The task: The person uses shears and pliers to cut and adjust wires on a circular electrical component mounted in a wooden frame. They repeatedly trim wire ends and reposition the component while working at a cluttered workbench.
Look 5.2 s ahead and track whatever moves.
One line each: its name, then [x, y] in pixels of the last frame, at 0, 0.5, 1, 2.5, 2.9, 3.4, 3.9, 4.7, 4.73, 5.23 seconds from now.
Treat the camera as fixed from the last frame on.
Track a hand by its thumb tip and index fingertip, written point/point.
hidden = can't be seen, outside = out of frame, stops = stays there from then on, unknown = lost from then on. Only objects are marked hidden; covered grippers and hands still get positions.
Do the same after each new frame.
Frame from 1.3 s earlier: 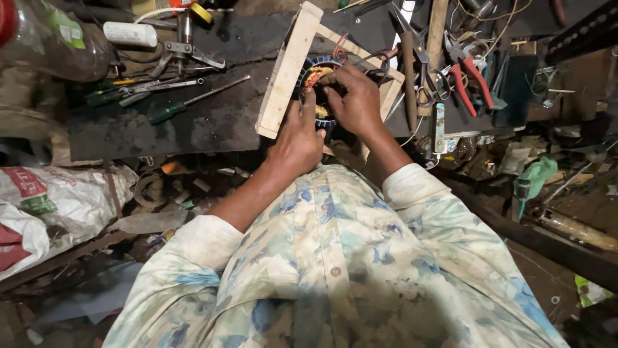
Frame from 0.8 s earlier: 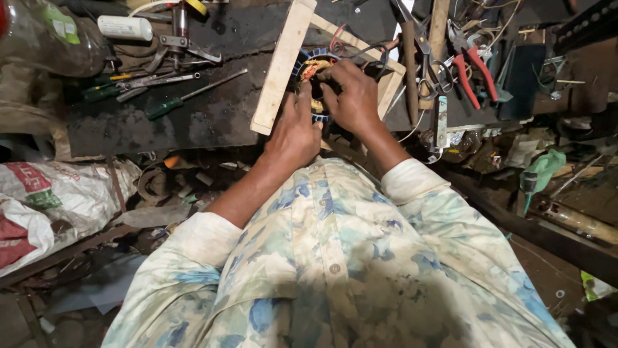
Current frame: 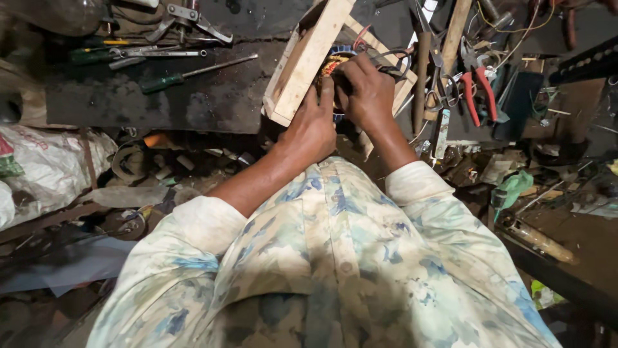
left hand: [324, 122]/[323, 74] [326, 123]/[323, 72] [328, 124]/[324, 82] [340, 89]/[335, 90] [418, 133]/[397, 106] [349, 114]/[330, 94] [267, 122]/[257, 98] [126, 60]/[101, 36] [126, 61]/[102, 38] [121, 72]/[109, 54]
right hand: [335, 79]/[339, 71] [333, 81]/[338, 72] [327, 81]/[338, 70] [442, 115]/[452, 117] [430, 142]/[411, 116] [414, 159]/[400, 131] [372, 152]/[382, 147] [376, 191]/[389, 181] [374, 191]/[387, 180] [355, 186]/[367, 174]

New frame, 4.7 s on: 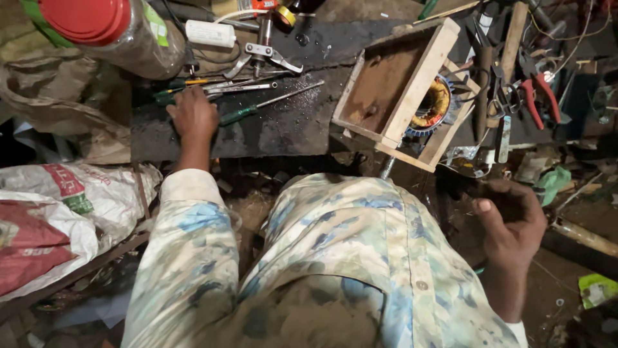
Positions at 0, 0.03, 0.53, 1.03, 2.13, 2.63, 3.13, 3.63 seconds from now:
flat blade tool with metal handle: [220, 94] [220, 94] [220, 90] [180, 99] [267, 181] [305, 124] [345, 117] [352, 81]
left hand: [217, 97]/[198, 78] [217, 98]/[198, 79] [216, 108]/[206, 93] [180, 110]/[180, 113] [282, 172]/[270, 169] [334, 155]/[324, 145] [378, 151]/[368, 149] [386, 123]/[373, 126]
right hand: [483, 201]/[495, 190] [482, 200]/[493, 189] [464, 197]/[473, 185] [497, 166]/[503, 157] unknown

